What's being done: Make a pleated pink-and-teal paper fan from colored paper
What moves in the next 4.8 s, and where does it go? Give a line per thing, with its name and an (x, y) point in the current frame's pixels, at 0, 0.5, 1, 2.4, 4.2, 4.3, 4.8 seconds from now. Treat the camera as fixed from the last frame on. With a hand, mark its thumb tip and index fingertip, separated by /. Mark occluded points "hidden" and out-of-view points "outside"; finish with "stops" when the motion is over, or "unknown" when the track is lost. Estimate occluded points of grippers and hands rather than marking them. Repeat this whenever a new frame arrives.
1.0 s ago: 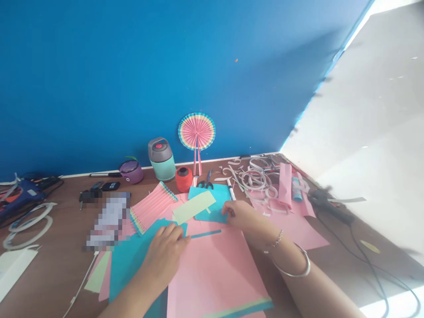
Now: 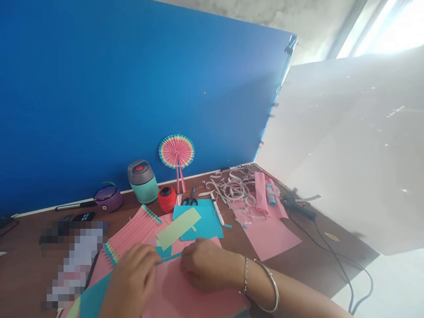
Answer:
small teal paper sheet: (201, 221) (199, 221) (193, 225) (197, 225) (194, 229) stops
white pen: (219, 213) (215, 202) (211, 204) hidden (196, 226) stops
left hand: (150, 260)/(161, 266) (184, 290)/(202, 279) (187, 290)/(202, 285) (188, 290)/(200, 285) (186, 288)/(201, 285) (188, 289)/(201, 285) (180, 283)/(197, 270)
right hand: (193, 277)/(189, 278) (210, 212)/(207, 209) (209, 223)/(199, 216) (212, 212)/(210, 207) (217, 214)/(212, 218) (220, 215)/(215, 215) (223, 209)/(220, 210)

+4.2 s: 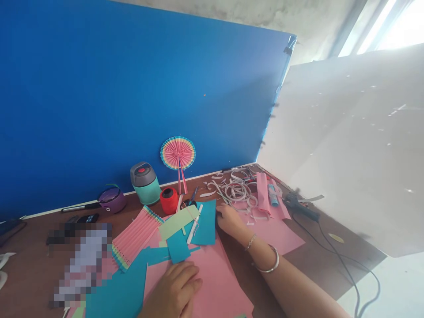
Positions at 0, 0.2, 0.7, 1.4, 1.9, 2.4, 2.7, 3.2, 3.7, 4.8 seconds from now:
pink paper sheet with teal and green borders: (194, 288) (194, 288) (194, 290) (193, 310) (185, 314) (188, 314) (188, 313) outside stops
left hand: (189, 289)/(203, 285) (190, 289)/(203, 285) (183, 283)/(200, 270) (204, 299)/(203, 311) (193, 304)/(201, 301) (184, 291)/(196, 287) (183, 287)/(192, 283) (182, 290)/(193, 285) (182, 290)/(192, 287) (183, 288)/(192, 290)
right hand: (219, 215)/(214, 219) (222, 216)/(217, 216) (225, 210)/(222, 211) (226, 206)/(223, 207) (203, 244)/(198, 244) (203, 247)/(194, 245) (205, 248)/(198, 251) (203, 266)/(204, 265) (206, 255)/(204, 257) (201, 245)/(196, 246)

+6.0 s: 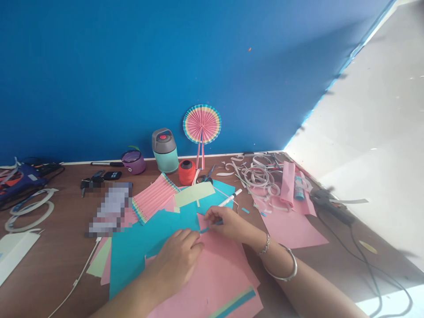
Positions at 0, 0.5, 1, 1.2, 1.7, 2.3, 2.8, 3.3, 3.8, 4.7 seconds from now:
right hand: (215, 228)/(205, 223) (215, 228)/(205, 223) (214, 227)/(205, 223) (213, 227)/(205, 223) (213, 228)/(205, 222) (214, 227)/(204, 222) (215, 227)/(205, 222) (216, 226)/(206, 220) (220, 227)/(209, 220) (224, 224)/(216, 220)

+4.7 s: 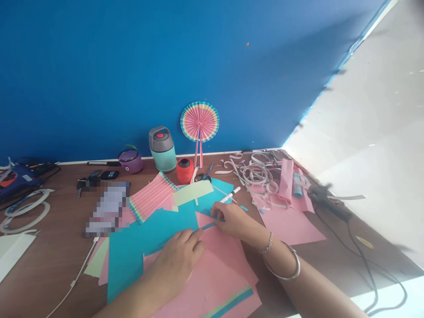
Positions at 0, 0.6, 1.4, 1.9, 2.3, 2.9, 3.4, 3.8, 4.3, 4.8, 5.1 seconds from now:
pink paper sheet with teal and green borders: (195, 274) (195, 274) (195, 274) (195, 274) (195, 274) (198, 272) (197, 260) (199, 260) (203, 251) stops
light green paper rectangle: (193, 193) (193, 193) (193, 193) (193, 193) (193, 193) (193, 193) (193, 193) (193, 193) (192, 187) (211, 169) (211, 169)
white pen: (229, 196) (229, 196) (229, 196) (229, 196) (229, 196) (224, 201) (224, 182) stops
short teal paper strip: (208, 226) (208, 226) (211, 224) (211, 225) (211, 225) (208, 223) (214, 218) (217, 216) stops
thin light green paper strip: hidden hidden hidden hidden hidden hidden hidden (197, 202) (203, 186) (206, 187) (185, 215)
left hand: (191, 256)/(200, 251) (191, 255)/(200, 251) (190, 254)/(201, 251) (191, 254)/(200, 251) (190, 254)/(201, 250) (188, 253)/(202, 249) (191, 241)/(206, 236) (195, 247)/(206, 245) (195, 237)/(208, 227) (179, 211)/(176, 192) (184, 215)/(181, 193)
right hand: (222, 222)/(214, 218) (222, 222)/(214, 218) (222, 217)/(227, 222) (225, 221)/(224, 225) (226, 220)/(228, 222) (224, 201)/(224, 208) (221, 196)/(217, 192) (202, 206)/(204, 209) (208, 187)/(207, 190) (212, 183)/(211, 185) (194, 211)/(194, 213)

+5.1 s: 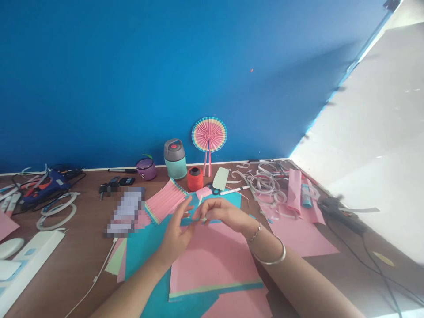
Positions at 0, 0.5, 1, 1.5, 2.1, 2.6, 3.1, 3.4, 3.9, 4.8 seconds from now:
thin light green paper strip: (198, 219) (187, 212) (172, 205) (189, 213) (201, 212) (197, 223) stops
left hand: (196, 220)/(192, 199) (195, 215)/(197, 215) (180, 207)/(182, 206) (186, 212)/(188, 211) (182, 210)/(185, 209) (180, 223)/(178, 224) (177, 225)/(174, 230) (174, 226)/(175, 230) stops
right hand: (206, 216)/(206, 217) (212, 197)/(207, 185) (219, 188)/(215, 173) (204, 215)/(203, 218) (218, 212)/(217, 216) (219, 222)/(213, 222) (221, 223)/(213, 220) stops

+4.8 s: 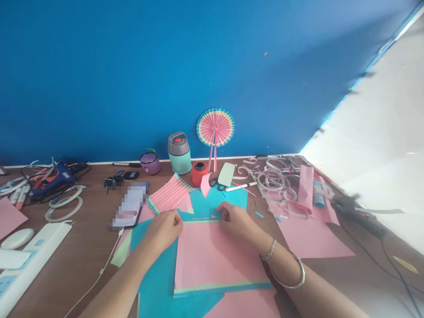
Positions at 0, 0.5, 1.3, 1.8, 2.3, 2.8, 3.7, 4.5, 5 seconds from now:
pink paper sheet with teal and green borders: (219, 253) (219, 253) (219, 253) (219, 253) (222, 254) (219, 251) (202, 255) stops
short teal paper strip: (233, 218) (233, 218) (233, 218) (233, 218) (236, 217) (238, 216) (224, 219) stops
thin light green paper strip: (201, 221) (200, 221) (201, 222) (205, 219) (207, 220) (204, 218) (185, 225) stops
left hand: (176, 223)/(180, 228) (177, 222)/(180, 228) (177, 220)/(172, 223) (178, 215)/(174, 217) (217, 254)/(217, 224) (210, 251)/(206, 218) (212, 263)/(218, 237) (214, 260)/(224, 238) (213, 259)/(224, 237)
right hand: (228, 222)/(218, 215) (229, 223)/(218, 215) (226, 217)/(234, 205) (231, 198)/(235, 207) (223, 212)/(218, 214) (250, 195)/(245, 198) (265, 186)/(263, 186) (261, 177)/(258, 177) (260, 177)/(257, 176)

